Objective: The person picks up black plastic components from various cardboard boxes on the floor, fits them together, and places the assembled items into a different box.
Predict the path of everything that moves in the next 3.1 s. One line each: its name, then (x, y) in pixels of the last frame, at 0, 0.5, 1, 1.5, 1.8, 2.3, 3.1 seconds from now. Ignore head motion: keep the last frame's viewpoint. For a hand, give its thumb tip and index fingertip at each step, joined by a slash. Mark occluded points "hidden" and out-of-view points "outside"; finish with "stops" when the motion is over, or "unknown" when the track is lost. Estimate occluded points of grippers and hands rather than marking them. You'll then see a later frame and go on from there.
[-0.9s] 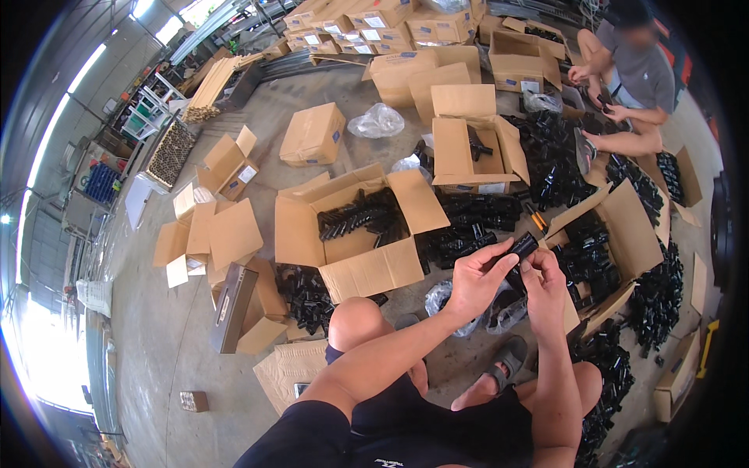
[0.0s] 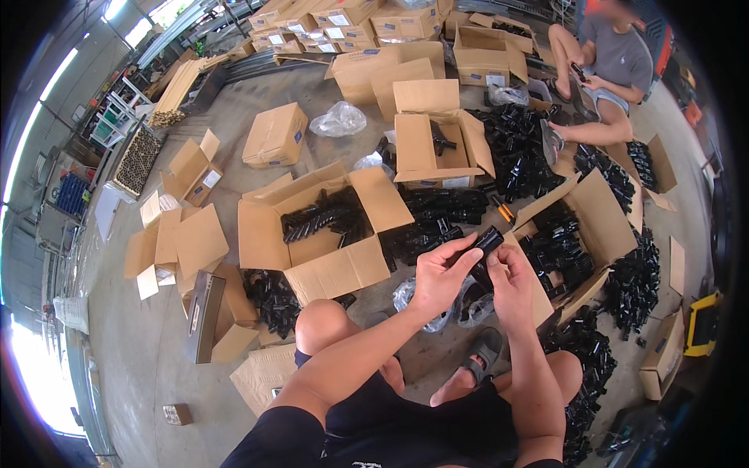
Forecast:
black plastic component: (486, 245) (479, 242) (480, 255) (501, 269) (504, 271) (505, 274) (471, 232)
left hand: (475, 253)/(475, 235) (469, 252)/(469, 234) (462, 246)/(466, 251) (488, 287)/(498, 259) (489, 287)/(498, 261) (490, 291)/(498, 266) (473, 247)/(466, 227)
right hand: (490, 261)/(491, 260) (482, 258)/(482, 258) (468, 299)/(467, 268) (498, 280)/(503, 257) (499, 282)/(506, 256) (498, 287)/(504, 264) (432, 297)/(433, 295)

